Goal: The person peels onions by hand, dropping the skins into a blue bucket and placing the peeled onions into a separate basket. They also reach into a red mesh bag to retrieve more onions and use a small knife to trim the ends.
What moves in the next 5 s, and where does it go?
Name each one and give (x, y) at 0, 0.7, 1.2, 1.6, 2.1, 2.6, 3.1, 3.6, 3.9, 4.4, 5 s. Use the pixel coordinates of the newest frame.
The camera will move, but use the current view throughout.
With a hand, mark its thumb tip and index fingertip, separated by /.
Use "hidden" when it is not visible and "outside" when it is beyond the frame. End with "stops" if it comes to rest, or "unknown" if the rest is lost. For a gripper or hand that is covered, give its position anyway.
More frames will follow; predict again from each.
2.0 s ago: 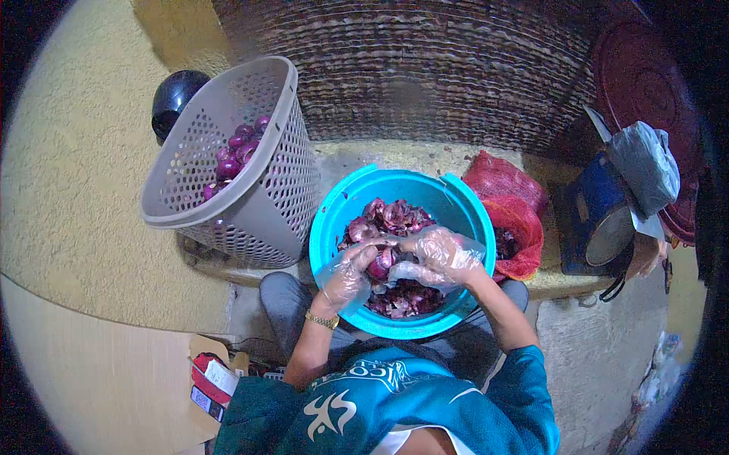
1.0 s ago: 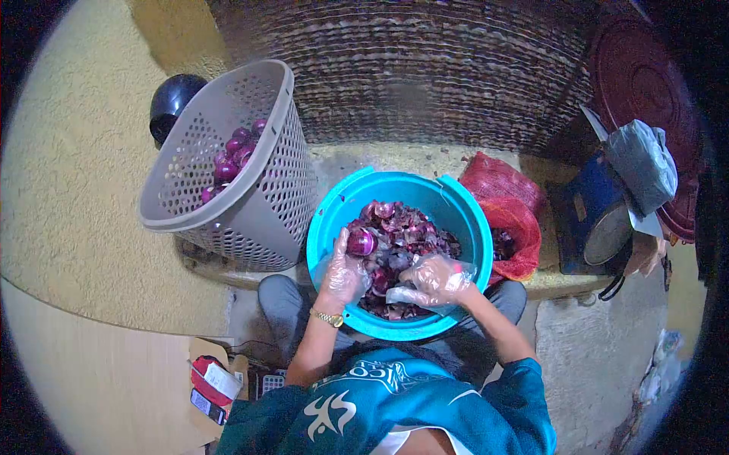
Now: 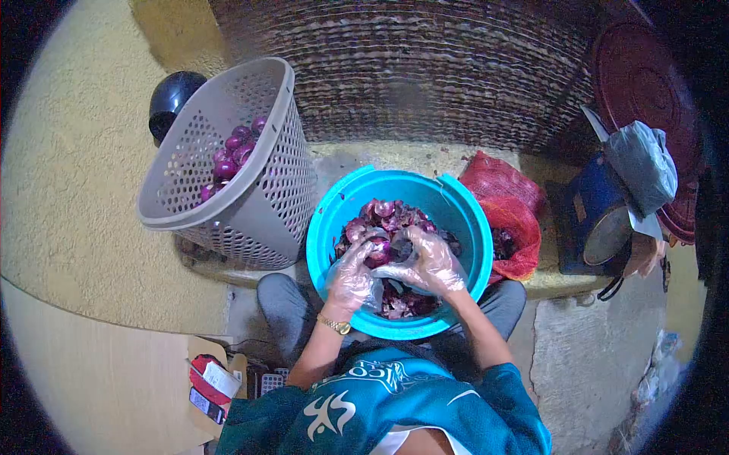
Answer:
left hand: (367, 251)/(372, 234) (371, 255)/(373, 232) (368, 258)/(368, 229) (364, 258)/(376, 239) (368, 258)/(380, 233) (365, 258)/(381, 236) (369, 261)/(381, 236) stops
right hand: (380, 274)/(402, 243) (410, 240)/(416, 228) (401, 261)/(412, 240) (395, 274)/(411, 242) (391, 266)/(406, 243) (393, 273)/(410, 247) (392, 265)/(410, 246) (392, 275)/(406, 255) (392, 274)/(416, 247) (392, 272)/(416, 250) (393, 273)/(411, 256)

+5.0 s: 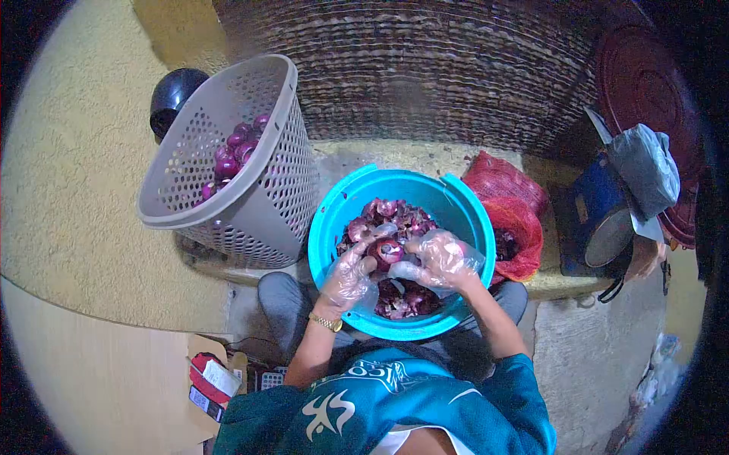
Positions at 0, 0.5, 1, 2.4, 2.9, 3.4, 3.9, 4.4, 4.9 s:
left hand: (374, 262)/(387, 232) (378, 266)/(387, 231) (380, 269)/(387, 233) (386, 261)/(392, 231) (386, 264)/(393, 237) (392, 274)/(398, 240) (385, 260)/(391, 233) (390, 261)/(396, 235) (390, 265)/(398, 236)

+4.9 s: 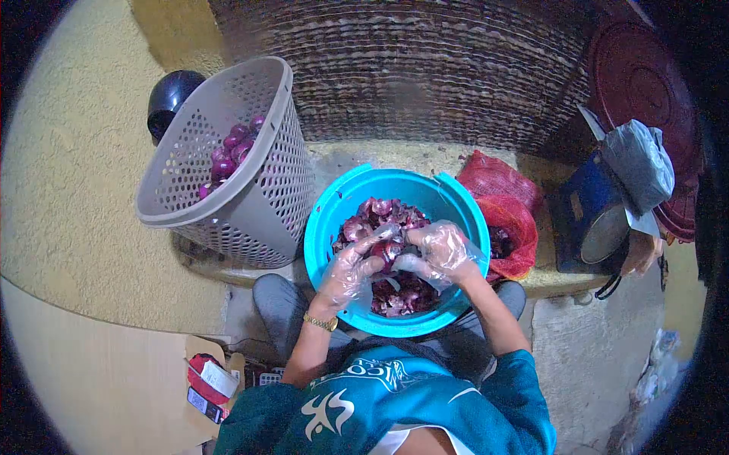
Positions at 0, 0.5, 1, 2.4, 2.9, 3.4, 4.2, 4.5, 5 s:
red onion: (385, 253) (387, 251) (372, 246) (369, 242) (362, 243) (371, 244) stops
small knife with pink handle: (411, 249) (412, 255) (411, 259) (407, 259) (418, 253) (411, 242) (398, 241) (400, 244) (399, 247)
left hand: (385, 261)/(392, 233) (386, 256)/(393, 233) (355, 238)/(367, 229) (357, 238)/(366, 229) (359, 247)/(361, 226) (356, 241)/(364, 221) (367, 244)/(374, 227) (373, 246)/(375, 226) (368, 243)/(370, 223)
right hand: (398, 265)/(414, 247) (398, 267)/(411, 252) (399, 278)/(424, 265) (382, 295)/(402, 281) (405, 261)/(427, 251) (390, 265)/(417, 244) (378, 266)/(403, 240) stops

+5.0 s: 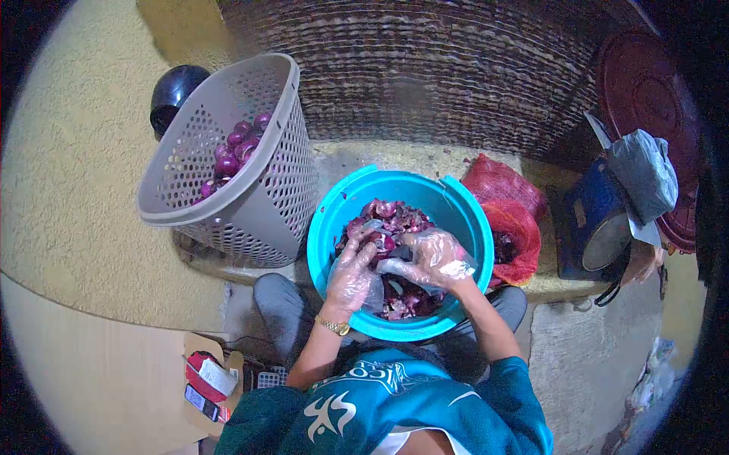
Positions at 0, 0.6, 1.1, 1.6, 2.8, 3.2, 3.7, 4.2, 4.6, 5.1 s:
left hand: (373, 246)/(375, 226) (378, 252)/(376, 230) (366, 243)/(370, 225) (379, 248)/(381, 227) (380, 250)/(384, 225) (380, 252)/(382, 225) (381, 250)/(385, 233) (372, 244)/(382, 229) (376, 246)/(388, 230) (383, 251)/(389, 234)
right hand: (386, 267)/(404, 247) (390, 259)/(406, 248) (388, 275)/(412, 260) (385, 268)/(411, 244) (389, 266)/(413, 244) (395, 256)/(406, 244) (398, 261)/(413, 255) (392, 270)/(411, 244) (389, 272)/(416, 251) (395, 270)/(416, 257)

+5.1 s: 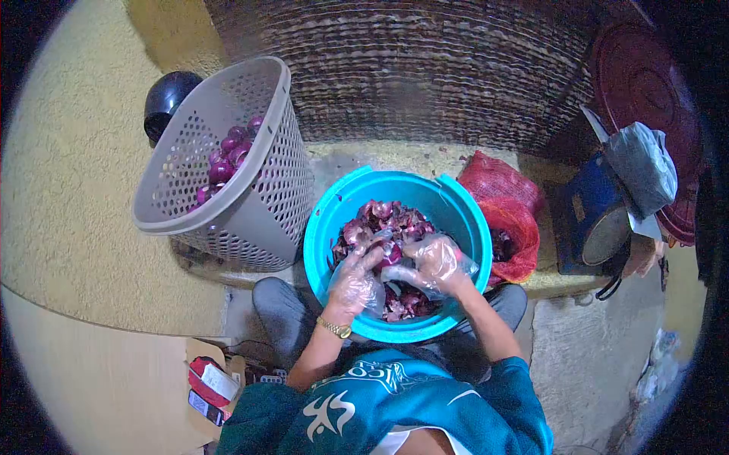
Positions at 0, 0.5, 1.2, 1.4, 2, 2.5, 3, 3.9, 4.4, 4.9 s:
red onion: (386, 254) (373, 248) (388, 255) (388, 255) (392, 257) (389, 260) (366, 250) (385, 257) (387, 257) (390, 255)
left hand: (379, 254)/(385, 236) (357, 241)/(368, 229) (366, 245)/(389, 240) (369, 245)/(388, 238) (378, 249)/(392, 241) (370, 247)/(386, 245) (347, 241)/(364, 232) (369, 247)/(387, 233) stops

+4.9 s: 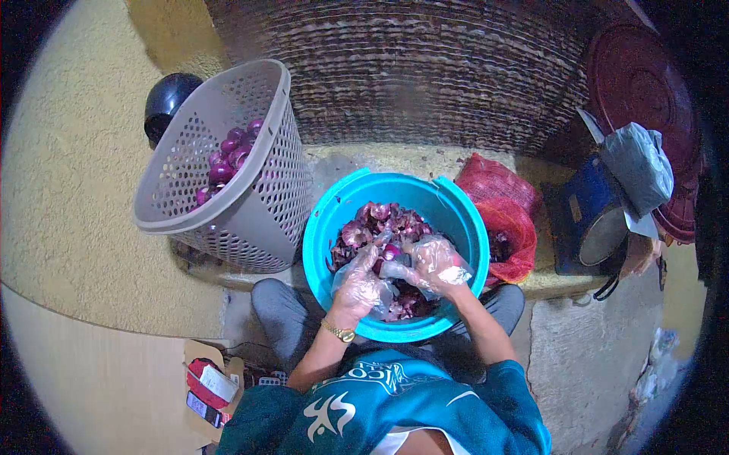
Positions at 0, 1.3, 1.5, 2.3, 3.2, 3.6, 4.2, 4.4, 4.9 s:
red onion: hidden (371, 240) (365, 239) (386, 243) (381, 242) (381, 244) (374, 242) (371, 242) (386, 247)
small knife with pink handle: (407, 258) hidden hidden (410, 243) (409, 242) (409, 245) (408, 265) (414, 254) (410, 242)
left hand: (370, 251)/(384, 237) (355, 226)/(375, 217) (349, 228)/(369, 218) (368, 234)/(388, 223) (363, 232)/(380, 222) (368, 232)/(388, 221) (358, 226)/(376, 217) (352, 225)/(374, 217) (368, 234)/(384, 229)
right hand: (391, 273)/(406, 253) (420, 243)/(434, 236) (426, 248)/(429, 242) (389, 266)/(414, 243) (392, 260)/(413, 241) (395, 252)/(408, 241) (397, 279)/(409, 268) (399, 273)/(415, 252) (391, 267)/(413, 240)

